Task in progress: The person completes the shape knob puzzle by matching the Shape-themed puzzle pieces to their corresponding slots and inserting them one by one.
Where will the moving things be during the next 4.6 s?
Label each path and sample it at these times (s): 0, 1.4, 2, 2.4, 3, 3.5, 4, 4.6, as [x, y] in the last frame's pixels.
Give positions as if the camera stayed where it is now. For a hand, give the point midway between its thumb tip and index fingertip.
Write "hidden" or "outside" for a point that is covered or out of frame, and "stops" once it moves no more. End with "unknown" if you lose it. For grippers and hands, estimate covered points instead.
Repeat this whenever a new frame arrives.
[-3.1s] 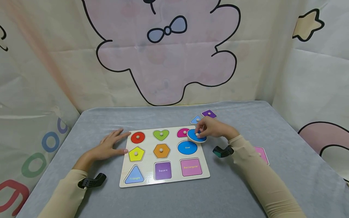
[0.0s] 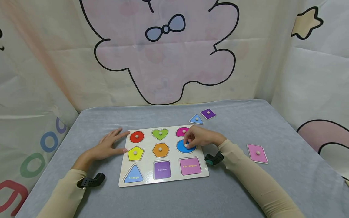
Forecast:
light blue triangle puzzle piece: [196, 120] [196, 120] [196, 120] [196, 120] [196, 121] [196, 117] [184, 121] [172, 134]
right hand: [188, 148] [198, 122] [199, 121] [199, 122] [200, 121] [200, 117] [189, 122] [175, 135]

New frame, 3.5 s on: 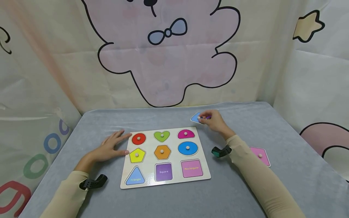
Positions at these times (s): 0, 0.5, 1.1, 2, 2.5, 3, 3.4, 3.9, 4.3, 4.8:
light blue triangle puzzle piece: [197, 119] [186, 123] [174, 135] [158, 151] [152, 159] [147, 163] [142, 166] [137, 170] [134, 173] [133, 175]
right hand: [201, 119] [190, 124] [177, 137] [162, 153] [155, 160] [149, 165] [144, 167] [140, 171] [136, 175] [135, 178]

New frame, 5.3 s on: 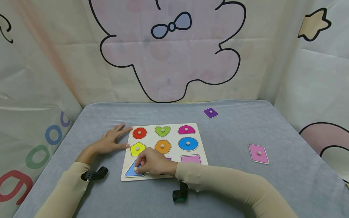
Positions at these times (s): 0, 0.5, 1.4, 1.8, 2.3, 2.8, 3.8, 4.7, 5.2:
right hand: [136, 172] [136, 173] [137, 172] [142, 163] [160, 144] [176, 132] [207, 111] [214, 112] [215, 112]

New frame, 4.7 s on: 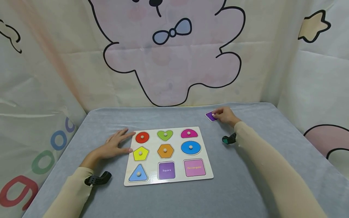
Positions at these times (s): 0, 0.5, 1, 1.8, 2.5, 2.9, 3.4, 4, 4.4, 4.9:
purple square puzzle piece: [213, 116] [213, 115] [213, 114] [210, 115] [205, 118] [201, 120] [194, 125] [188, 132] [185, 137] [182, 143]
right hand: [216, 115] [217, 114] [216, 113] [213, 114] [207, 117] [203, 119] [196, 125] [190, 131] [187, 137] [183, 143]

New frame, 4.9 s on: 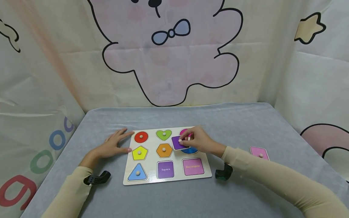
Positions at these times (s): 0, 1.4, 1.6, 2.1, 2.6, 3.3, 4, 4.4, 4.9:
purple square puzzle piece: [180, 142] [172, 159] [170, 162] [167, 167] [166, 168] stops
right hand: [181, 143] [173, 160] [171, 162] [168, 167] [166, 169] [166, 170] [169, 169] [179, 163] [196, 159]

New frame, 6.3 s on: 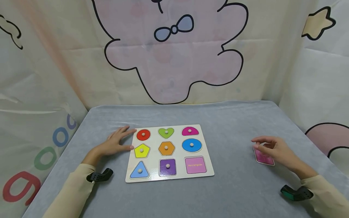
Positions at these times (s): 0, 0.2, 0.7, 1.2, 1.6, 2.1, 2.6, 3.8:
pink rectangle puzzle piece: [264, 156] [264, 156] [264, 156] [264, 156] [263, 155] [262, 151] [258, 149] [241, 150]
right hand: [257, 145] [263, 147] [269, 152] [268, 154] [267, 155] [269, 152] [263, 151] [245, 151]

